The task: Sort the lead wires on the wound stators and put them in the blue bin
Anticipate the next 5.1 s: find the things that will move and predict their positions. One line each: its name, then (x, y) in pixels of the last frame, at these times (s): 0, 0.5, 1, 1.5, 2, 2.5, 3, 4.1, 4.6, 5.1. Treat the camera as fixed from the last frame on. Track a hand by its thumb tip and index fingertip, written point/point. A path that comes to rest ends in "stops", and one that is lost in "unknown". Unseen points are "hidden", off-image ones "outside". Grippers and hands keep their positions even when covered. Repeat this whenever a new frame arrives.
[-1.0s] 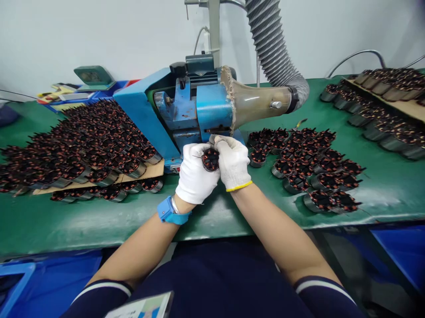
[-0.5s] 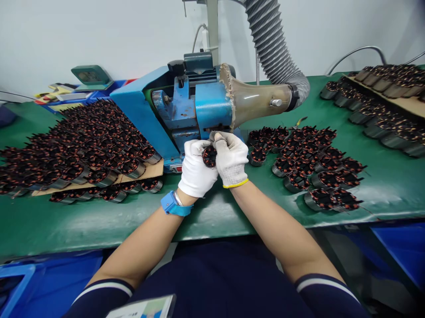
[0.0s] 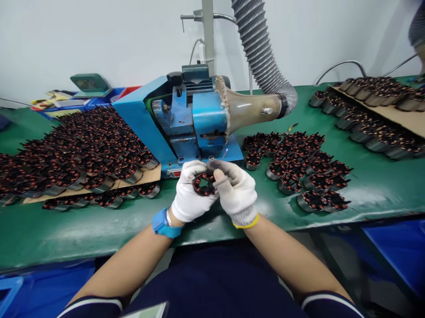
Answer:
copper-wound black stator: (205, 183) (213, 183) (211, 181) (210, 180) (213, 185) (210, 185) (205, 179) (210, 157) (205, 177) (206, 161)
left hand: (219, 185)/(204, 170) (224, 203)/(225, 178) (223, 198)/(220, 174) (223, 197)/(219, 173) (226, 198)/(221, 176) (217, 189)/(208, 171) (213, 181)/(203, 163) (214, 165)/(208, 144) (213, 182)/(204, 161) (212, 168)/(201, 152)
right hand: (217, 171)/(213, 164) (230, 194)/(215, 163) (236, 186)/(235, 158) (240, 177)/(242, 156) (230, 189)/(226, 157) (230, 172)/(226, 173) (213, 159)/(208, 157) (215, 138)/(212, 138) (211, 158)/(207, 156) (209, 145)/(207, 145)

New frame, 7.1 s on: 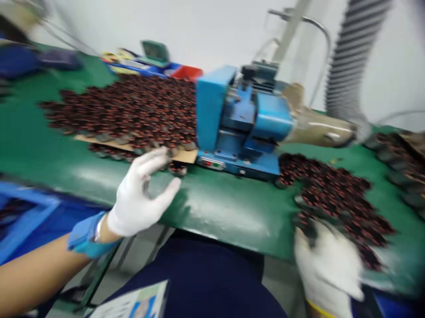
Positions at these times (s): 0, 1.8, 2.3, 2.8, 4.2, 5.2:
copper-wound black stator: hidden (244, 188) (261, 164) (268, 151) (258, 167) (251, 178)
left hand: (181, 186)/(173, 161) (258, 194)/(249, 177) (261, 171)/(258, 153) (269, 154)/(257, 148) (251, 182)/(259, 156) (255, 183)/(251, 167)
right hand: (298, 230)/(303, 222) (288, 183)/(276, 185) (247, 164)/(256, 152) (266, 146)/(266, 145) (252, 184)/(264, 162) (268, 158)/(260, 159)

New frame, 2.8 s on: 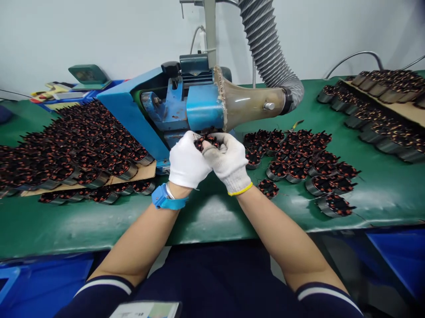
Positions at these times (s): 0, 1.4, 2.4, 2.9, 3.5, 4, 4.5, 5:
copper-wound black stator: (207, 144) (198, 164) (200, 176) (198, 159) (200, 158) (201, 157) (203, 176) (204, 178)
left hand: (213, 145)/(202, 144) (193, 182)/(200, 152) (210, 179)/(195, 166) (210, 162)/(194, 152) (213, 159)/(196, 149) (210, 164)/(195, 151) (213, 186)/(209, 165) (216, 190)/(204, 164)
right hand: (201, 140)/(208, 138) (200, 182)/(202, 157) (210, 151)/(206, 154) (209, 139)/(207, 142) (207, 136)/(205, 140) (209, 140)/(206, 142) (220, 200)/(215, 171) (220, 177)/(218, 168)

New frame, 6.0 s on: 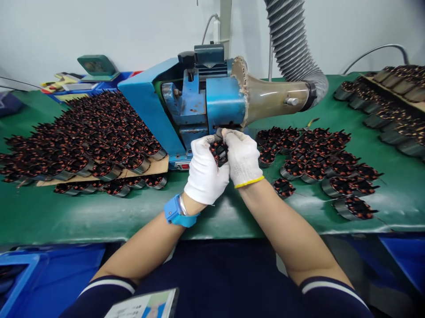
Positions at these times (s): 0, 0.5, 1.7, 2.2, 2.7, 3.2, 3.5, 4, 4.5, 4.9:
copper-wound black stator: (219, 153) (223, 151) (229, 184) (216, 173) (225, 179) (225, 182) (225, 183) (222, 179) (225, 182) (227, 187)
left hand: (225, 161)/(216, 139) (230, 159)/(220, 139) (243, 200)/(235, 171) (238, 183)/(218, 163) (240, 189)/(225, 165) (242, 192)/(231, 167) (244, 196)/(236, 174) (241, 189)/(232, 170) (243, 192)/(237, 174) (245, 199)/(240, 181)
right hand: (224, 131)/(220, 134) (228, 130)/(224, 133) (259, 176)/(257, 159) (295, 166)/(289, 170) (252, 162)/(250, 166) (244, 163)/(242, 165) (247, 174)/(248, 175) (253, 179)/(253, 159) (254, 181)/(252, 171) (267, 185)/(254, 173)

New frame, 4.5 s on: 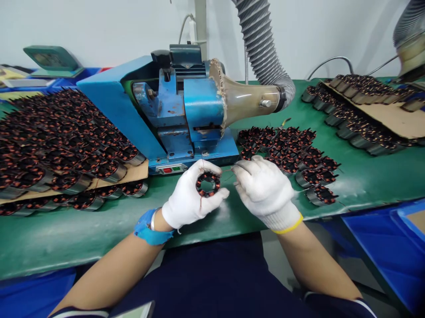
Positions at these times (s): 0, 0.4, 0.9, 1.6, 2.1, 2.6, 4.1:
copper-wound black stator: (208, 184) (210, 188) (211, 190) (215, 190) (215, 190) (216, 189) (192, 204)
left hand: (226, 192)/(219, 174) (228, 198)/(222, 181) (230, 203)/(226, 187) (231, 205)/(226, 187) (229, 202)/(226, 185) (229, 199)/(224, 183) (205, 212)/(196, 195)
right hand: (236, 180)/(234, 171) (248, 183)/(235, 172) (246, 205)/(237, 200) (238, 214)/(234, 209) (232, 207)/(230, 206) (232, 198)/(228, 191) (212, 202)/(216, 194)

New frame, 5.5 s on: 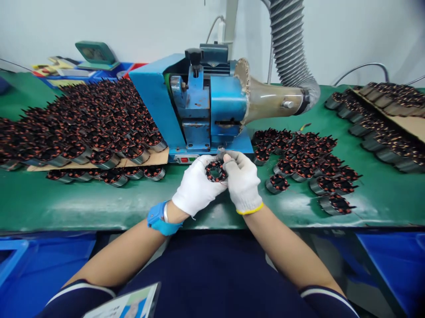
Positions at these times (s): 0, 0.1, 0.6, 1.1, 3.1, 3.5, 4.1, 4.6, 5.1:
copper-wound black stator: (216, 170) (218, 165) (218, 145) (217, 145) hidden hidden hidden hidden hidden
copper-wound black stator: (277, 184) (277, 184) (277, 184) (277, 184) (277, 184) (237, 192) (224, 141) (228, 133) (217, 162)
left hand: (229, 181)/(219, 162) (231, 175)/(220, 154) (231, 153)/(217, 139) (230, 154)/(218, 140) (188, 214)/(184, 181) (238, 207)/(239, 183) (235, 151)/(224, 133) (235, 139)/(227, 129) (233, 170)/(217, 151)
right hand: (226, 156)/(221, 156) (227, 146)/(222, 147) (227, 126)/(223, 129) (227, 126)/(224, 129) (239, 208)/(253, 179) (237, 214)/(246, 191) (218, 148)/(226, 133) (226, 134)/(227, 130) (212, 190)/(222, 149)

